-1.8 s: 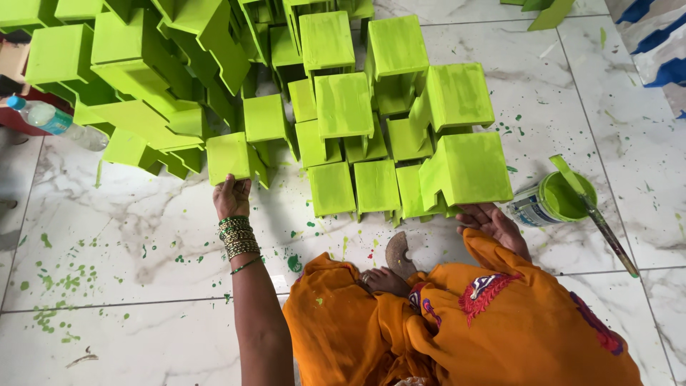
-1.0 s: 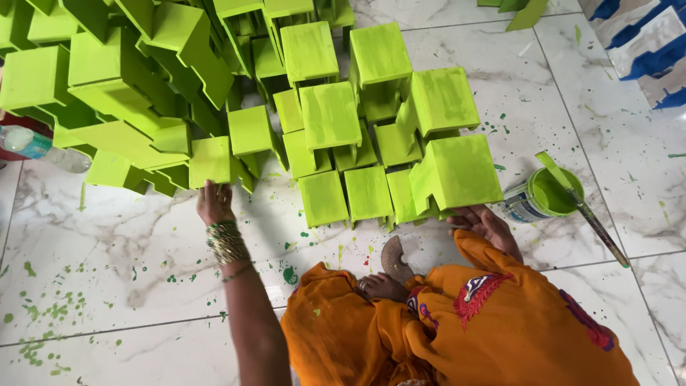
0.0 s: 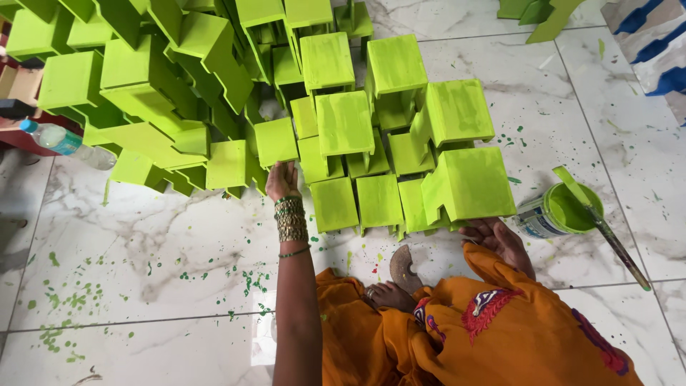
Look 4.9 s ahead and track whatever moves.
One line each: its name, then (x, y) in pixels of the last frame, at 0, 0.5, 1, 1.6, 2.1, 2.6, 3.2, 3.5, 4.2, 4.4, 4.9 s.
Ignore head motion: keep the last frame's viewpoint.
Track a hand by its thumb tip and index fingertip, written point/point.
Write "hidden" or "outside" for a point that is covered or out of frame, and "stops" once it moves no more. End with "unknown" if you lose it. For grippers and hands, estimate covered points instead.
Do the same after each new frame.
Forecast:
small green wooden stand: (228, 164) (228, 164) (232, 153) (235, 150) (238, 148) (244, 160) stops
large green wooden stand: (475, 184) (475, 184) (475, 184) (475, 184) (475, 184) (475, 184) (475, 184) (479, 189) (365, 230) (276, 211) (232, 111)
left hand: (274, 162)/(278, 158) (224, 172)/(229, 179) (233, 160)/(236, 164) (242, 160)/(242, 163) (243, 157)/(244, 161) (255, 249)/(255, 237) (457, 260)/(460, 235) (492, 235)/(496, 222) (372, 275)/(374, 271) (283, 249)/(284, 239) (228, 136)/(233, 143)
right hand: (502, 226)/(475, 210) (501, 224)/(472, 208) (501, 223)/(474, 207) (495, 220)/(470, 207) (491, 222)/(469, 207) (489, 229)/(474, 204) (465, 258)/(454, 244) (459, 263)/(447, 253) (451, 258)/(441, 253) stops

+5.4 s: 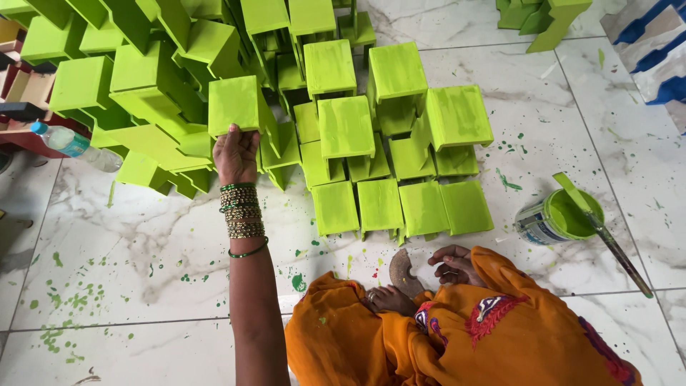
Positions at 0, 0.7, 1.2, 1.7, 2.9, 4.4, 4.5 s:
streaky green wooden stand: (346, 127) (346, 127) (353, 139) (236, 219) (250, 198) stops
left hand: (231, 126)/(237, 127) (351, 178)/(349, 163) (353, 168)/(353, 171) (240, 247)/(236, 235) (245, 230)/(234, 225) (350, 233)/(346, 226) (345, 226)/(345, 229)
right hand: (447, 261)/(437, 260) (455, 266)/(445, 264) (454, 262)/(444, 261) (457, 260)/(446, 258) (453, 261)/(443, 258) (461, 267)/(451, 264) (462, 266)/(451, 263)

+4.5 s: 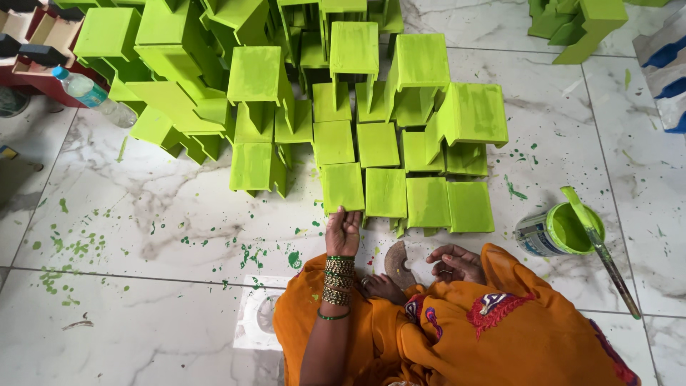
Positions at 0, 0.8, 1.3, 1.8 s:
left hand: (340, 205)/(340, 208) (338, 220)/(341, 216) (347, 198)/(346, 182) (346, 83)/(347, 74)

